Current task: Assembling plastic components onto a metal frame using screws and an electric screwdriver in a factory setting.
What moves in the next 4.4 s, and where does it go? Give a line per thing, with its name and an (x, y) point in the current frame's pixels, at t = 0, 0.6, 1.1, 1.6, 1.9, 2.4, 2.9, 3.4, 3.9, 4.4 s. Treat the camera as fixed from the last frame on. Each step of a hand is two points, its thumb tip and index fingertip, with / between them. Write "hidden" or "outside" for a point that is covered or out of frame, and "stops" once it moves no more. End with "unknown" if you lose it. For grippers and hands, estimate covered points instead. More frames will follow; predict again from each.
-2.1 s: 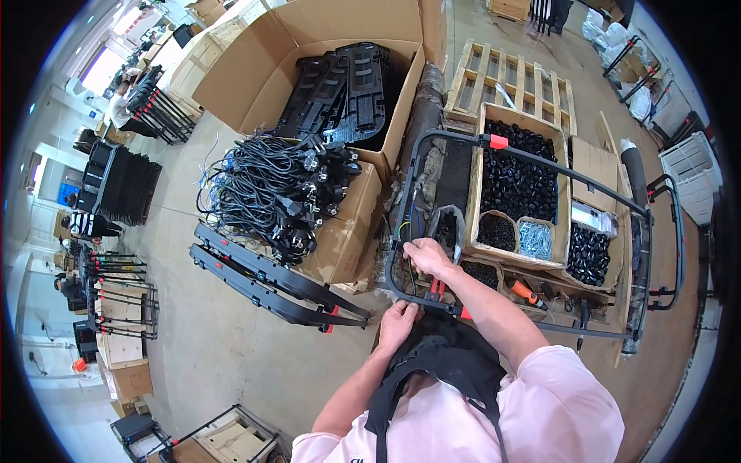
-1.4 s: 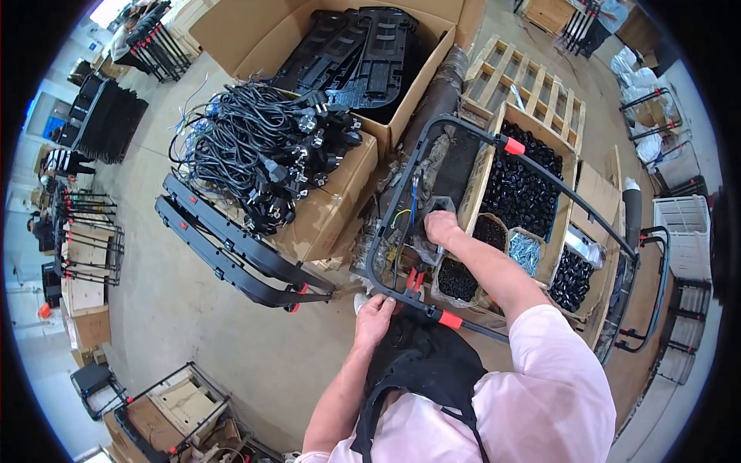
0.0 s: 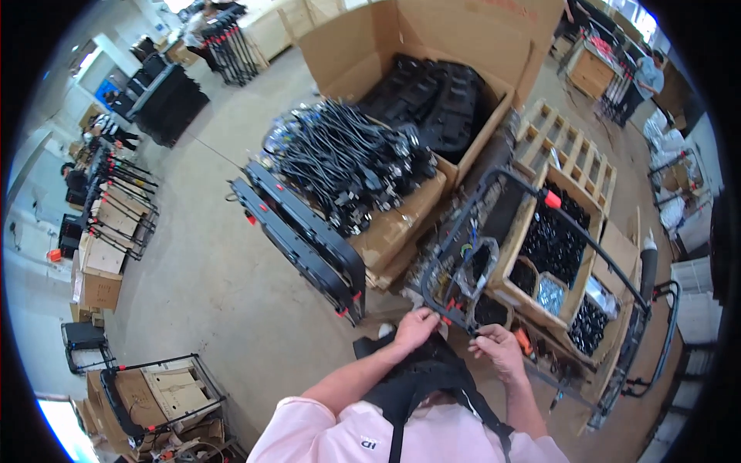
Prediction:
black power cord with colored wire ends: (443, 294) (441, 304) (440, 304) (432, 320) stops
small black cord grommet: (475, 333) (435, 321) (434, 317) (434, 318) (434, 318) (435, 318) (430, 321) (430, 321) (427, 328) (428, 329)
left hand: (435, 316)/(435, 322) (433, 320)/(431, 323) (433, 321)/(430, 321) (428, 327)/(431, 324) (430, 326)/(432, 323) (431, 325)/(434, 324) (426, 325)/(430, 325) (427, 325)/(431, 328) (422, 330)/(423, 333) (423, 330)/(427, 335)
right hand: (479, 337)/(477, 332) (440, 321)/(437, 320) (439, 319)/(435, 317) (430, 323)/(430, 312) (435, 322)/(433, 316) (441, 322)/(441, 316) (435, 324)/(432, 316) (437, 323)/(435, 319) (436, 342)/(448, 331) (443, 319)/(448, 324)

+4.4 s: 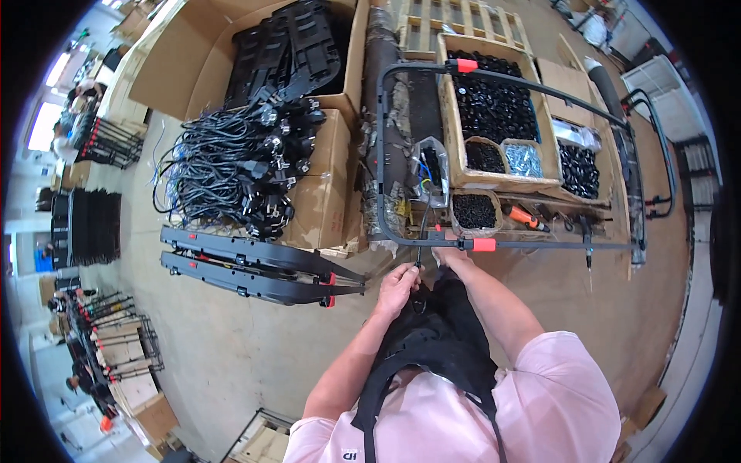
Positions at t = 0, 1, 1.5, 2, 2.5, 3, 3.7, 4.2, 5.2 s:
red-handled pliers: (438, 230) (430, 278) (437, 281) (434, 284) (421, 284) (420, 284) (413, 280) (424, 277) (430, 227)
black power cord with colored wire ends: (418, 257) (402, 249) (394, 248) (401, 237) (397, 204) (416, 207) (414, 204) (413, 204) (413, 216)
left hand: (413, 271)/(420, 272) (409, 259)/(416, 262) (407, 258)/(413, 260) (413, 248)/(418, 254) (414, 222)/(398, 220) (423, 218)/(409, 220) (421, 213)/(408, 216) (420, 215)/(406, 218) (409, 220)/(397, 228)
right hand: (429, 244)/(437, 244) (439, 292)/(441, 260) (443, 296)/(444, 258) (437, 300)/(443, 261) (422, 302)/(423, 262) (418, 298)/(424, 263) (409, 295)/(421, 259) (424, 298)/(426, 271) (415, 266)/(417, 265)

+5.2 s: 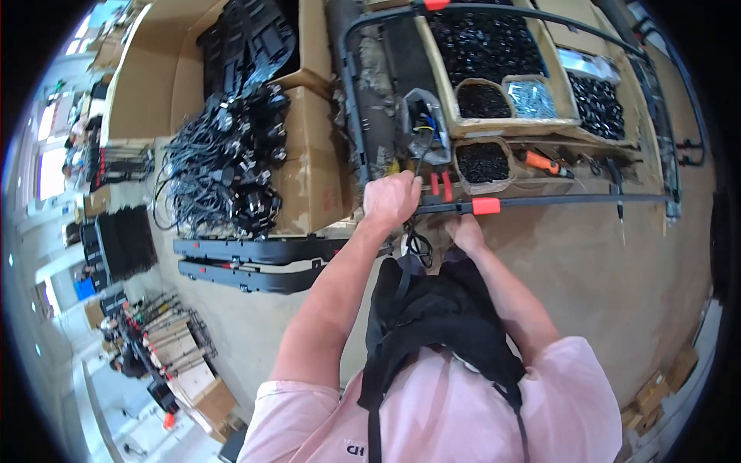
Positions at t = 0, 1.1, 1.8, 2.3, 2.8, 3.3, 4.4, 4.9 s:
black plastic vented panel: (269, 32) (269, 32) (269, 32) (263, 21) (313, 27) (385, 103) (372, 101) (372, 101)
left hand: (406, 182)/(395, 192) (412, 178)/(402, 187) (309, 54)/(300, 52) (288, 47)/(268, 41) (335, 116)/(339, 99) (367, 200)/(347, 191) (476, 159)/(477, 151) (464, 184)/(479, 170)
right hand: (429, 225)/(431, 223) (457, 267)/(463, 256) (494, 240)/(500, 237) (490, 253)/(495, 248) (446, 94)/(441, 93) (394, 109)/(385, 109) (531, 119)/(521, 115) (553, 246)/(546, 244)

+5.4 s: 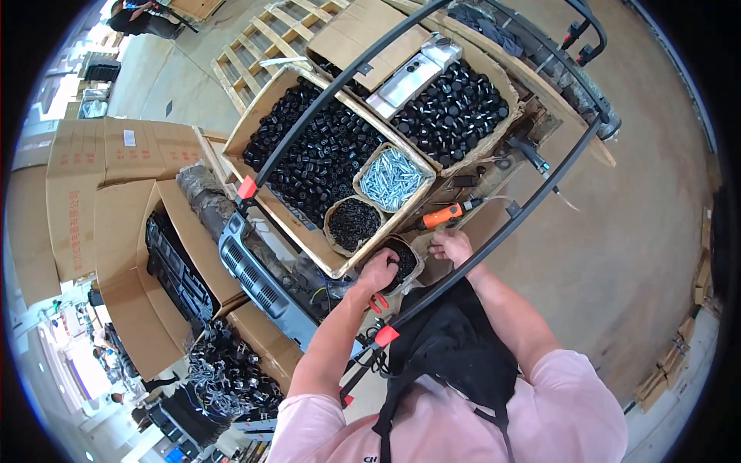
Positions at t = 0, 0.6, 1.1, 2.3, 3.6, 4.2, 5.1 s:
orange electric screwdriver: (445, 214) (456, 208) (494, 263) (473, 326) (382, 273) (294, 325) (254, 336)
handful of small black screws: (391, 262) (386, 265) (381, 264) (380, 274) (376, 289) (331, 306) (302, 315)
left hand: (394, 266)/(394, 259) (389, 250)/(393, 259) (386, 250)/(388, 259) (362, 266)/(376, 260) (357, 280)/(365, 271) (313, 296)/(321, 294) (283, 307)/(288, 300)
right hand: (433, 233)/(433, 235) (443, 209)/(445, 213) (480, 267)/(477, 249) (438, 317)/(437, 271) (376, 280)/(353, 242) (308, 322)/(280, 295) (272, 333)/(250, 310)

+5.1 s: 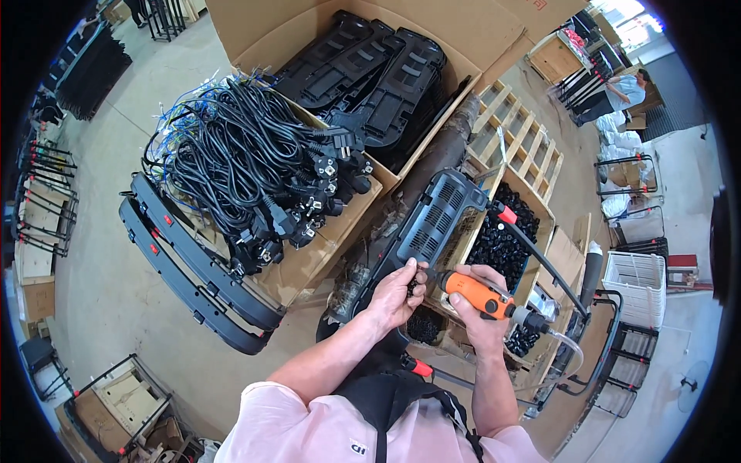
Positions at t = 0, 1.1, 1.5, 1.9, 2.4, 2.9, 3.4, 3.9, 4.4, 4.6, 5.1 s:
orange electric screwdriver: (479, 295) (449, 249) (444, 249) (440, 247) (453, 256) (475, 363) (475, 392) (463, 389) (446, 378) (443, 377) (431, 383)
handful of small black screws: (412, 286) hidden hidden hidden hidden (404, 344) (407, 378) (402, 377) hidden hidden hidden
left hand: (413, 261)/(425, 268) (392, 267)/(389, 249) (386, 275)/(395, 274) (400, 296)/(413, 295) (406, 301)/(417, 303) (403, 324)/(411, 331) (408, 361)/(414, 364) (403, 358)/(415, 361) (403, 331)/(406, 322) (396, 332)/(400, 325) (378, 339)/(381, 345)
right hand: (454, 296)/(474, 269) (423, 254)/(437, 225) (417, 254)/(426, 230) (416, 255)/(422, 232) (425, 262)/(439, 234) (455, 367)/(472, 342) (454, 399)/(467, 378) (443, 393)/(456, 372) (424, 381)/(437, 360) (422, 381)/(434, 360) (412, 383)/(416, 367)

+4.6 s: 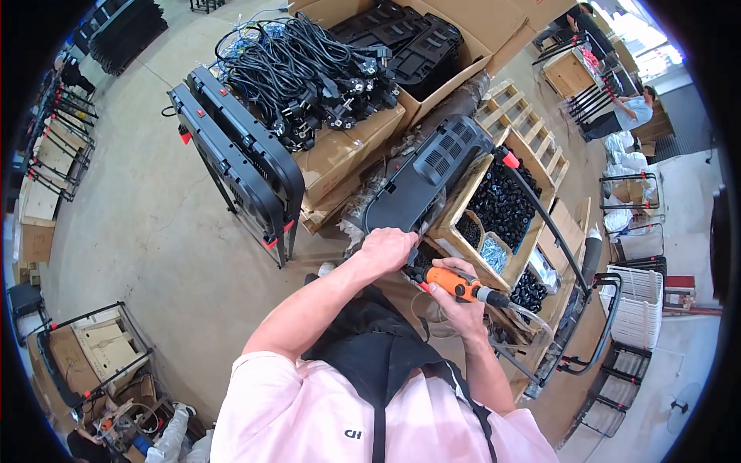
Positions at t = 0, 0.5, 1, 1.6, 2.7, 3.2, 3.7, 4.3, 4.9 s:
orange electric screwdriver: (455, 284) (443, 286) (458, 283) (452, 284) (420, 254) (418, 252) (448, 241) (447, 231) (423, 205)
handful of small black screws: hidden hidden hidden (387, 280) hidden hidden (377, 257) (384, 238) (384, 252)
left hand: (405, 247)/(410, 244) (389, 240)/(391, 251) (393, 269)/(401, 273) (387, 255)/(397, 262) (387, 267)/(401, 269) (388, 268)/(397, 268) (377, 229)/(386, 240) (381, 215)/(394, 219) (386, 231)/(396, 236)
right hand: (432, 287)/(445, 263) (422, 287)/(428, 266) (432, 286)/(444, 260) (427, 289)/(439, 261) (397, 260)/(402, 239) (395, 258)/(402, 235) (421, 247)/(437, 217) (420, 236)/(435, 207) (398, 209)/(411, 184)

